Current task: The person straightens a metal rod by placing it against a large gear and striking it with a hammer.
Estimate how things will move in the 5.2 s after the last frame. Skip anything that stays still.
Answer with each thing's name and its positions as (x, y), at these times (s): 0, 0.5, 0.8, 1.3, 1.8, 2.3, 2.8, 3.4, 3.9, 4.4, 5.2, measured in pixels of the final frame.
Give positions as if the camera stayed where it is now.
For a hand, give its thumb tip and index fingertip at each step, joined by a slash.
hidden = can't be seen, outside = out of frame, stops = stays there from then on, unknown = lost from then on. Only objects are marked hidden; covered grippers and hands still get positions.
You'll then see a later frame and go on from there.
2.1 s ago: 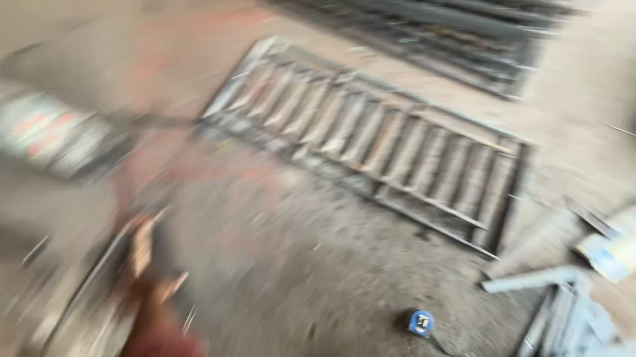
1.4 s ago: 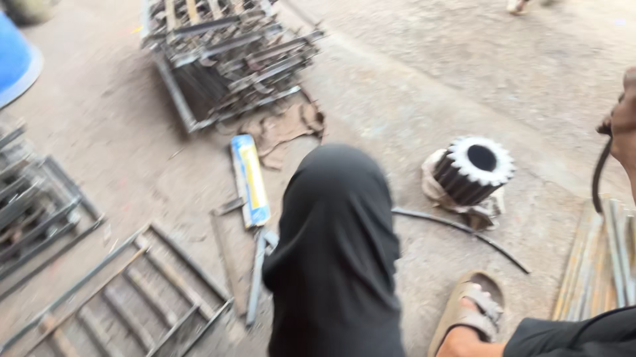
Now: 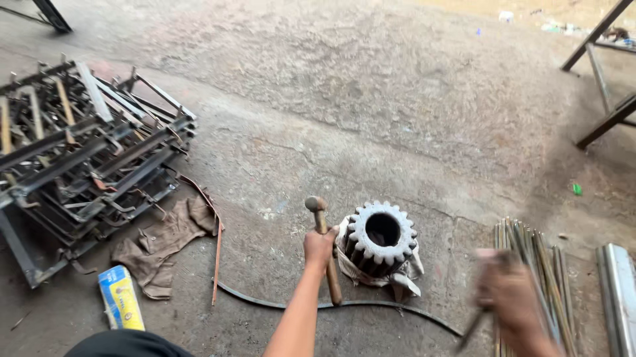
hammer with wooden handle: (325, 243) (364, 337) (390, 314) (411, 308) (419, 278) (414, 276) (415, 250) (414, 211) (435, 215) (403, 225) (426, 288)
curved metal rod: (484, 312) (396, 245) (399, 237) (388, 227) (396, 228) (388, 249) (356, 287) (354, 290) (354, 292) (350, 277) (403, 232)
left hand: (332, 228)/(327, 232) (381, 326)/(397, 323) (395, 300)/(396, 304) (379, 281)/(396, 304) (398, 254)/(407, 265) (392, 307)/(395, 310) (355, 308)/(356, 323) (349, 332)/(347, 342) outside (340, 344)/(339, 356) (381, 228)/(405, 235)
right hand: (482, 264)/(482, 268) (394, 250)/(388, 245) (398, 266)/(398, 263) (400, 318)/(404, 267) (417, 274)/(416, 260) (417, 284)/(413, 286) (415, 262)/(415, 280) (416, 242)/(418, 248) (427, 237)/(425, 257) (405, 259)/(418, 262) (425, 301)/(438, 309)

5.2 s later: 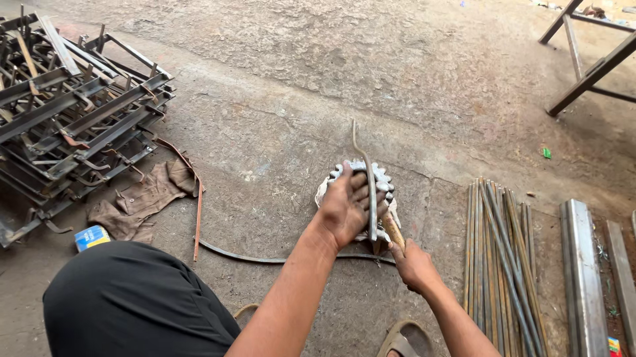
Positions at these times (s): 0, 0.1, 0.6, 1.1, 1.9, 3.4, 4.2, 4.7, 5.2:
hammer with wooden handle: (394, 233) (393, 228) (387, 221) (435, 137) (390, 214) (391, 216) (383, 186) (392, 219) (396, 234)
curved metal rod: (370, 174) (372, 171) (358, 182) (362, 157) (359, 151) (365, 151) (364, 141) (364, 149) (372, 164)
left hand: (349, 168)/(372, 179) (339, 158)/(363, 171) (357, 196)/(367, 203) (348, 209)/(340, 216) (349, 210)/(341, 217) (346, 202)/(348, 213) (347, 208)/(343, 210) (346, 212)/(344, 214) (369, 195)/(387, 195)
right hand: (392, 244)/(404, 252) (391, 243)/(405, 252) (387, 240)/(396, 251) (411, 175)/(410, 182) (385, 235)/(397, 240) (391, 235)/(402, 248) (383, 206)/(389, 216) (392, 240)/(404, 246) (390, 239)/(402, 245)

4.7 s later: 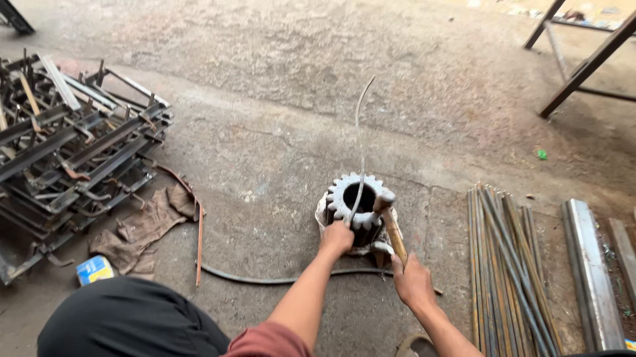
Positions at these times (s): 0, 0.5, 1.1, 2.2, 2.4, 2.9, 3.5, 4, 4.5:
hammer with wooden handle: (394, 233) (399, 246) (397, 247) (394, 220) (411, 173) (403, 176) (383, 229) (383, 240) (384, 246)
curved metal rod: (362, 164) (369, 180) (369, 180) (345, 248) (348, 257) (350, 258) (357, 209) (365, 182) (368, 181)
left hand: (348, 228)/(346, 229) (368, 211)/(385, 210) (346, 196)/(389, 206) (343, 275)/(340, 292) (343, 286)/(347, 309) (339, 310)/(341, 327) (356, 249)/(363, 249) (335, 177)/(353, 186) (341, 178)/(349, 183)
right hand: (395, 254)/(407, 259) (393, 253)/(406, 259) (392, 256)/(406, 261) (393, 241)/(397, 261) (399, 213)/(399, 221) (390, 208)/(393, 216) (386, 248)/(399, 254) (378, 246)/(387, 256) (377, 248)/(386, 261)

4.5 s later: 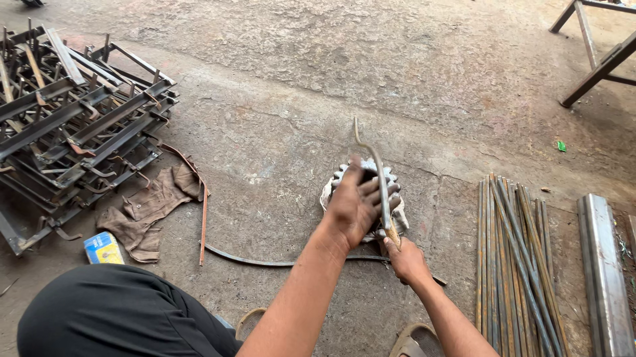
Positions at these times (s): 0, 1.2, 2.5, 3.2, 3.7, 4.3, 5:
hammer with wooden handle: (394, 236) (420, 164) (469, 241) stops
curved metal rod: (380, 169) (284, 227) (388, 216) (318, 245) (323, 248) (339, 252) (327, 253)
curved metal rod: (290, 264) (290, 264) (290, 264) (290, 264) (338, 210) (337, 229) (325, 237)
left hand: (351, 164)/(360, 170) (199, 273)/(182, 303) (308, 246)/(287, 252) (296, 247)/(304, 244) (303, 253)/(302, 250) (305, 256)/(308, 255) (294, 255)/(296, 254)
right hand: (387, 238)/(396, 251) (403, 192)/(407, 197) (483, 213)/(496, 173) (431, 260)/(436, 253) (443, 269)/(447, 261) (442, 263)/(451, 258) (430, 267)/(439, 260)

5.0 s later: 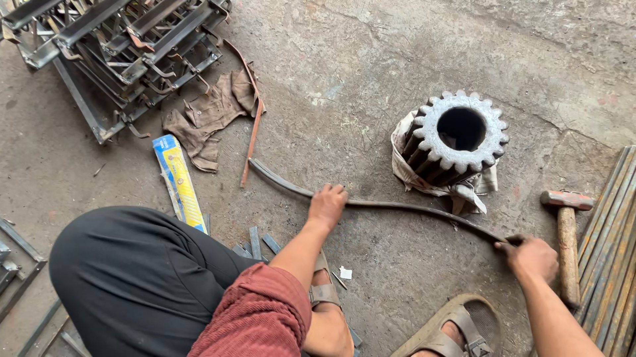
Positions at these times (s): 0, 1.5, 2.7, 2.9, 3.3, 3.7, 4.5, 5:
hammer with wooden handle: (567, 243) (567, 243) outside (604, 135) (577, 134) (634, 112) (514, 126) (562, 151)
curved metal rod: (378, 204) (373, 199) (362, 146) (349, 146) (337, 152) (320, 154) (278, 136) (322, 157)
left hand: (340, 200)/(343, 200) (344, 198)/(347, 197) (340, 153)/(333, 148) (344, 154)/(336, 151) (339, 158)/(336, 155) (319, 158)/(318, 159) (292, 148)/(291, 144) (327, 156)/(310, 164)
right hand: (498, 245)/(513, 239) (578, 237)/(584, 227) outside (586, 179)/(570, 178) (527, 169)/(524, 169) (562, 170)/(546, 172) (491, 169)/(498, 172) (553, 181)/(561, 194)

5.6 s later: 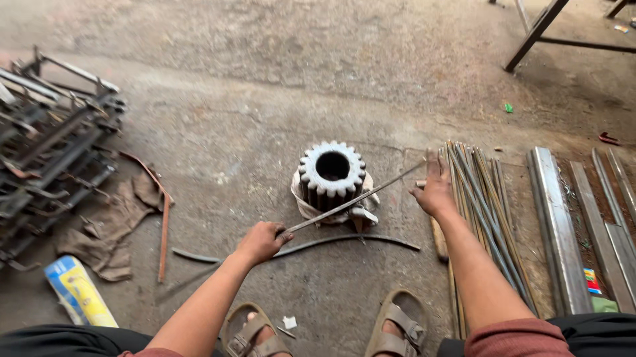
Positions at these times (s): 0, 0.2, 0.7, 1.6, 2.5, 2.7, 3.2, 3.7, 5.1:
hammer with wooden handle: (438, 236) (438, 236) (438, 236) (438, 236) (438, 236) (438, 236) (427, 193) (425, 204) (348, 143)
curved metal rod: (296, 227) (285, 230) (290, 228) (293, 228) (294, 227) (297, 228) (264, 189) (177, 200) (210, 192)
curved metal rod: (298, 248) (298, 248) (298, 248) (294, 223) (294, 225) (297, 227) (294, 234) stops
left hand: (292, 236)/(282, 240) (281, 238)/(276, 233) (285, 233)/(284, 228) (282, 231)/(286, 225) (282, 229)/(286, 227) (285, 230)/(287, 228) (256, 198)/(254, 195) (204, 200)/(200, 200) (231, 191)/(231, 189)
right hand: (411, 190)/(432, 152) (417, 209)/(417, 199) (415, 233)/(416, 213) (417, 228)/(419, 219) (416, 228)/(417, 220) (420, 227)/(421, 220) (422, 217)/(445, 207) (420, 227)/(445, 217) (358, 165)/(364, 168)

